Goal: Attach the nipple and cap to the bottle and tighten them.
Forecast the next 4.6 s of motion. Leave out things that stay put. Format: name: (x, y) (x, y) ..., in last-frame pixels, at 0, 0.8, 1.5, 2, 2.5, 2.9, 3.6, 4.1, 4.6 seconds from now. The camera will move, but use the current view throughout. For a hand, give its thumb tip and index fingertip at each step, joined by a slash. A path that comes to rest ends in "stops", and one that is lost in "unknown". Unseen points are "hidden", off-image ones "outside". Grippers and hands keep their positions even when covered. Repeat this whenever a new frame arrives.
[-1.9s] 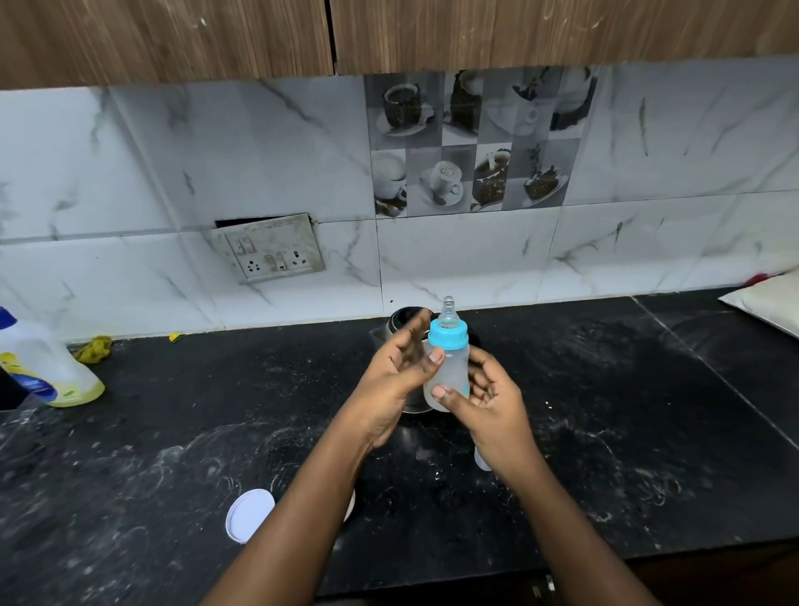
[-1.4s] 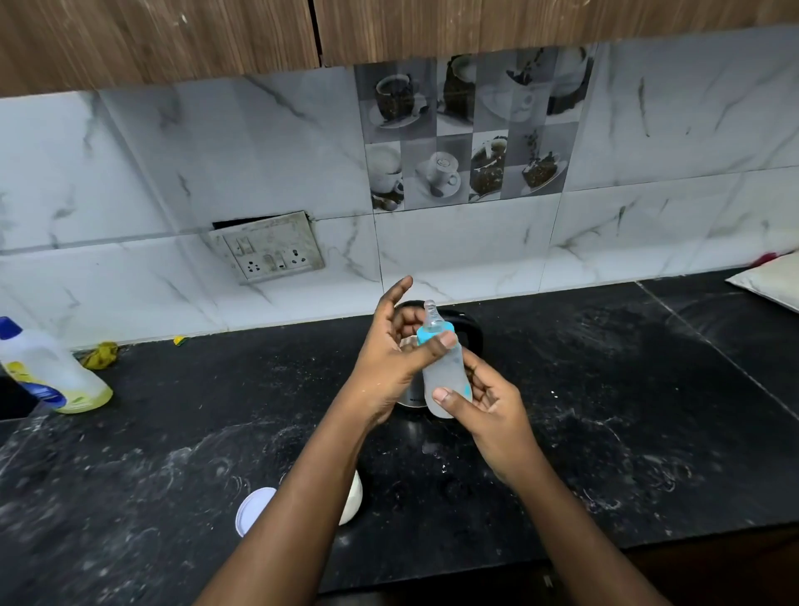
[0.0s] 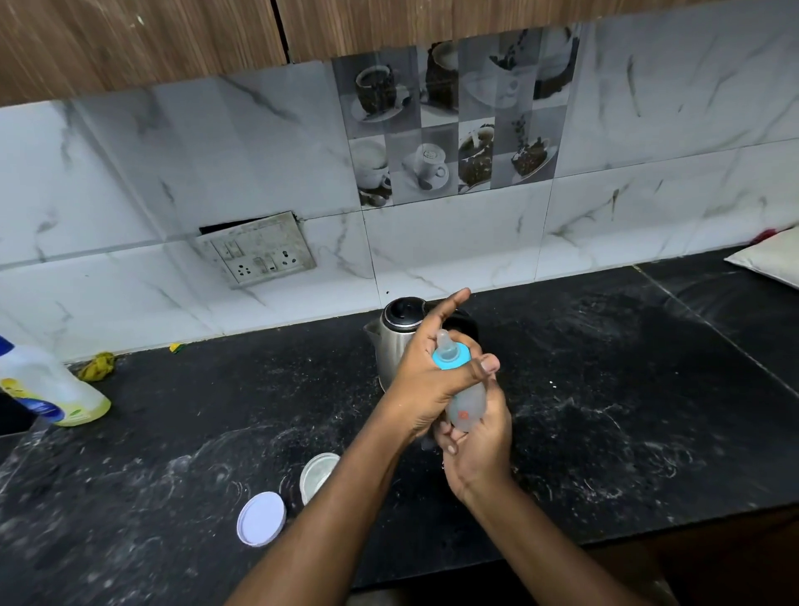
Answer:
baby bottle with blue collar and nipple: (461, 390) (457, 390) (451, 395) (444, 403) (423, 424) (433, 429) (436, 428) (438, 431) (430, 398)
clear plastic bottle cap: hidden hidden hidden hidden (479, 400) (442, 360) (435, 382) (428, 380) (402, 360)
left hand: (499, 363)/(472, 296) (489, 360)/(466, 356) (476, 373)/(458, 365) (460, 396)/(442, 364) (441, 431)/(417, 395) (452, 429)/(436, 389) (461, 429)/(412, 349) (462, 429)/(432, 362) (399, 315)/(407, 317)
right hand: (487, 369)/(446, 374) (470, 366)/(435, 378) (448, 382)/(424, 402) (473, 370)/(453, 403) (470, 400)/(481, 391) (447, 369)/(446, 333) (443, 392)/(420, 365) (407, 388)/(432, 378) (437, 393)/(428, 387)

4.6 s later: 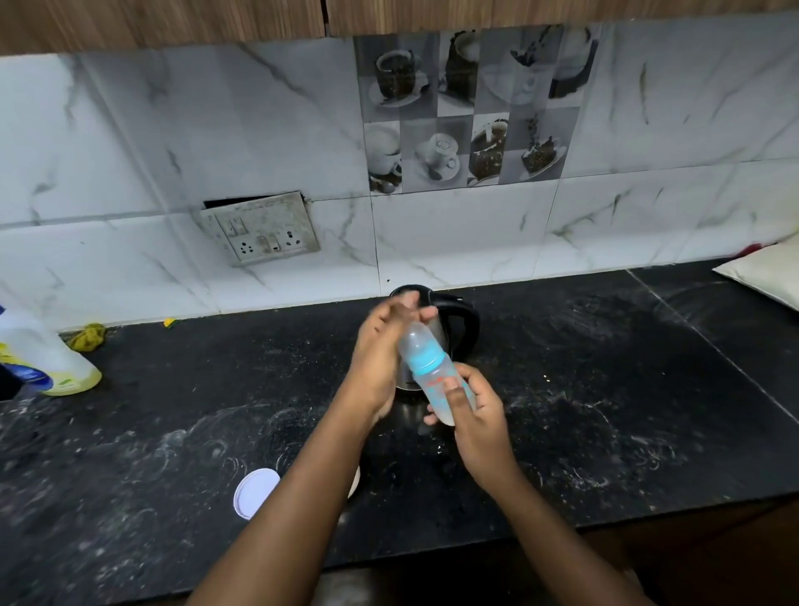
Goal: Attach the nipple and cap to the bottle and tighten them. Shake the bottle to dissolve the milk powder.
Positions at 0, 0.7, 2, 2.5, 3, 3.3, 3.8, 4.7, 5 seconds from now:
baby bottle with blue collar and nipple: (439, 381) (444, 388) (461, 414) (467, 415) (473, 409) (471, 417) (452, 437) (460, 400) (452, 420)
clear plastic bottle cap: (417, 341) (424, 343) (466, 372) (476, 371) (487, 367) (483, 371) (460, 391) (479, 361) (459, 375)
left hand: (416, 298)/(421, 301) (446, 287)/(436, 309) (410, 437)/(417, 432) (438, 509)/(417, 467) (436, 497)/(408, 455) (438, 501)/(407, 458) stops
right hand: (448, 376)/(437, 371) (449, 366)/(414, 402) (455, 417)/(469, 347) (470, 410)/(480, 351) (474, 411)/(486, 354) (475, 414)/(485, 353) (455, 429)/(468, 366) (458, 405)/(475, 350) (456, 412)/(466, 351)

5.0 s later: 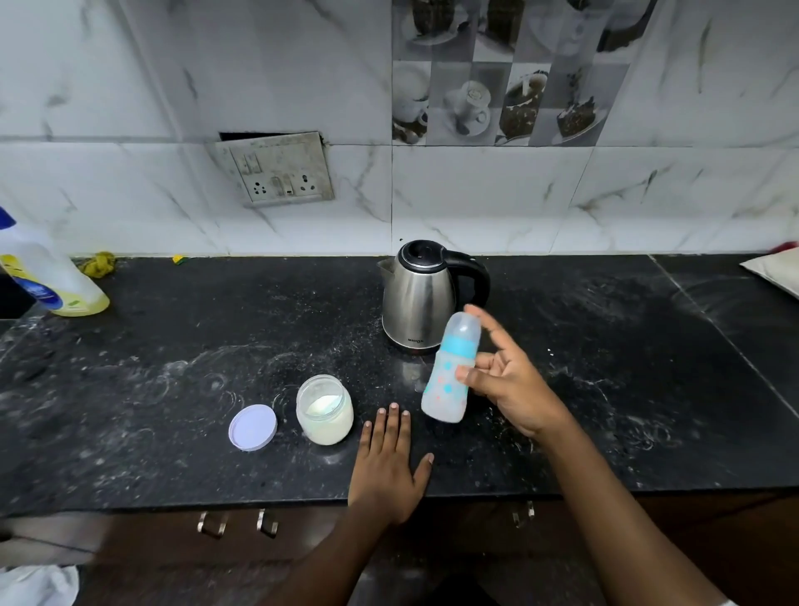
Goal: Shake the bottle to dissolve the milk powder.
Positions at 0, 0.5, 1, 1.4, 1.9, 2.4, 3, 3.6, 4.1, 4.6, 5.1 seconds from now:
baby bottle with blue collar and nipple: (451, 372) (469, 354) (471, 357) (467, 352) (453, 368) (478, 342) (469, 362) (466, 373) (473, 368) (476, 364) (492, 358)
clear plastic bottle cap: (463, 329) (490, 314) (489, 315) (492, 313) (460, 323) (504, 303) (483, 320) (488, 332) (491, 325) (501, 324) (530, 328)
right hand: (457, 365)/(473, 306) (469, 357)/(491, 300) (477, 350)/(498, 297) (471, 354)/(493, 303) (458, 356)/(473, 298) (476, 349)/(498, 293) (478, 353)/(487, 301) (497, 320)/(462, 340) (499, 305)/(472, 338) (509, 305)/(475, 335) (534, 312)/(493, 334)

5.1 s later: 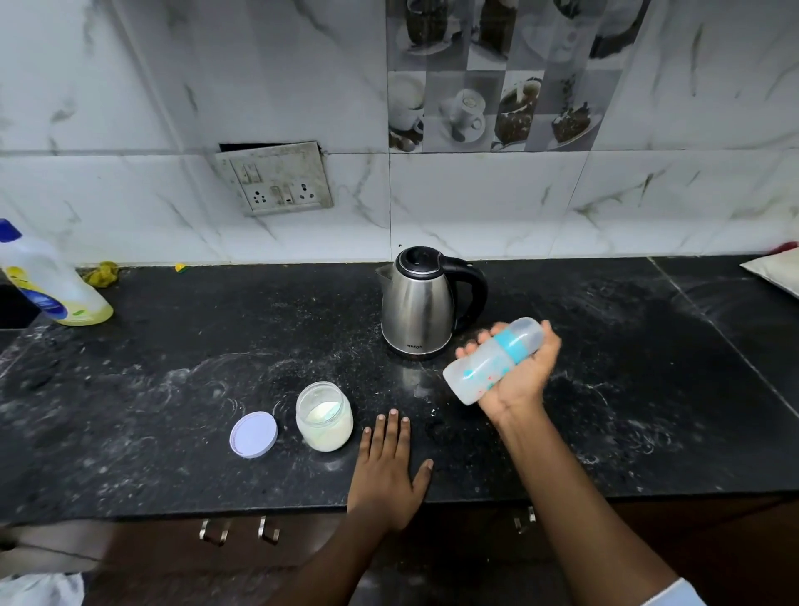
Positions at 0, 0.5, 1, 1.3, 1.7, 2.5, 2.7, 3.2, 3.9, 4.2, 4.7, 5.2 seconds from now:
baby bottle with blue collar and nipple: (488, 364) (482, 366) (466, 367) (472, 369) (479, 370) (473, 365) (458, 369) (472, 359) (465, 362) (468, 355) (465, 356) (460, 356)
clear plastic bottle cap: (526, 334) (515, 330) (494, 332) (499, 330) (509, 333) (501, 330) (481, 328) (499, 319) (485, 322) (497, 319) (488, 313) (483, 311)
right hand: (530, 317)/(489, 340) (534, 313)/(493, 335) (469, 355)/(468, 340) (483, 353)/(501, 322) (485, 361)/(507, 321) (474, 362)/(502, 321) (457, 371)/(484, 315) (473, 360)/(504, 308) (462, 360)/(483, 311) (467, 354)/(489, 308) (469, 351)/(493, 299) (465, 350)/(493, 296)

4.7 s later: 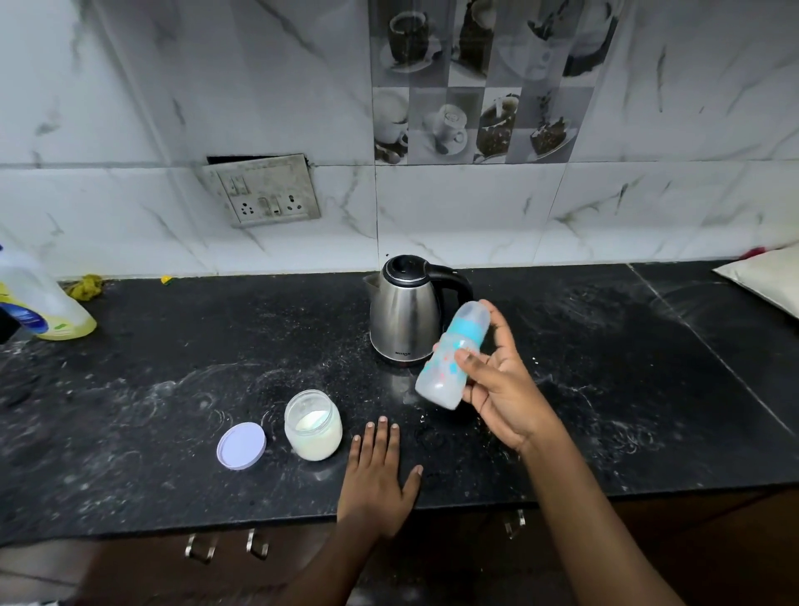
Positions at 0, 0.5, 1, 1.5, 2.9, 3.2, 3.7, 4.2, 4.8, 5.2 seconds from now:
baby bottle with blue collar and nipple: (451, 360) (446, 360) (464, 353) (467, 351) (455, 356) (447, 368) (444, 372) (454, 357) (442, 367) (439, 378)
clear plastic bottle cap: (472, 317) (467, 316) (495, 315) (500, 315) (481, 315) (466, 324) (464, 327) (479, 316) (462, 322) (455, 332)
right hand: (455, 355)/(477, 304) (450, 353)/(476, 301) (469, 352)/(498, 303) (469, 354)/(500, 306) (459, 358)/(478, 307) (457, 359)/(474, 306) (451, 370)/(468, 312) (459, 360)/(473, 309) (449, 362)/(465, 309) (447, 371)/(462, 313)

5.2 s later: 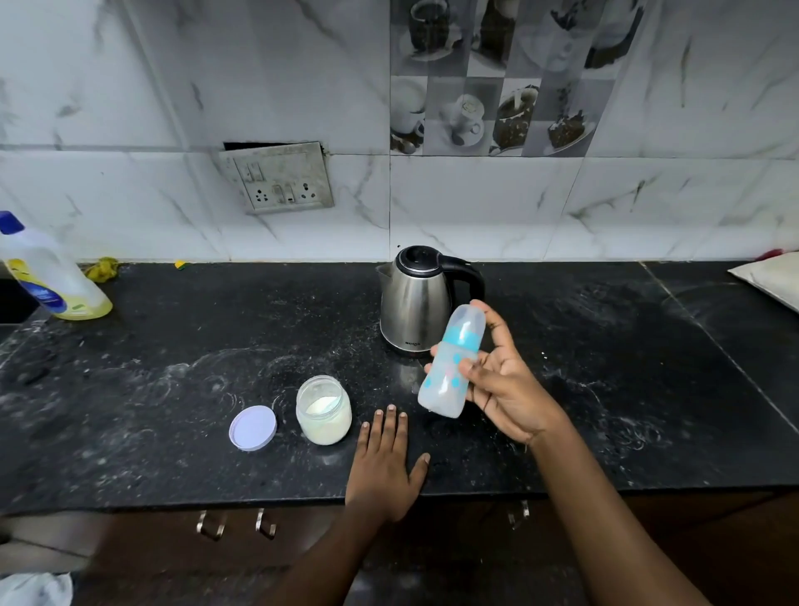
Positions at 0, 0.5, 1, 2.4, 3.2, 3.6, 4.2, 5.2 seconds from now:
baby bottle with blue collar and nipple: (451, 366) (457, 353) (457, 358) (451, 363) (444, 373) (452, 366) (460, 364) (449, 387)
clear plastic bottle cap: (468, 321) (479, 310) (481, 317) (475, 322) (458, 329) (472, 324) (486, 327) (461, 343)
right hand: (459, 360)/(476, 303) (461, 351)/(480, 301) (462, 355)/(480, 308) (456, 362)/(475, 312) (450, 365)/(465, 313) (459, 358)/(475, 312) (459, 365)/(479, 320) (450, 386)/(463, 332)

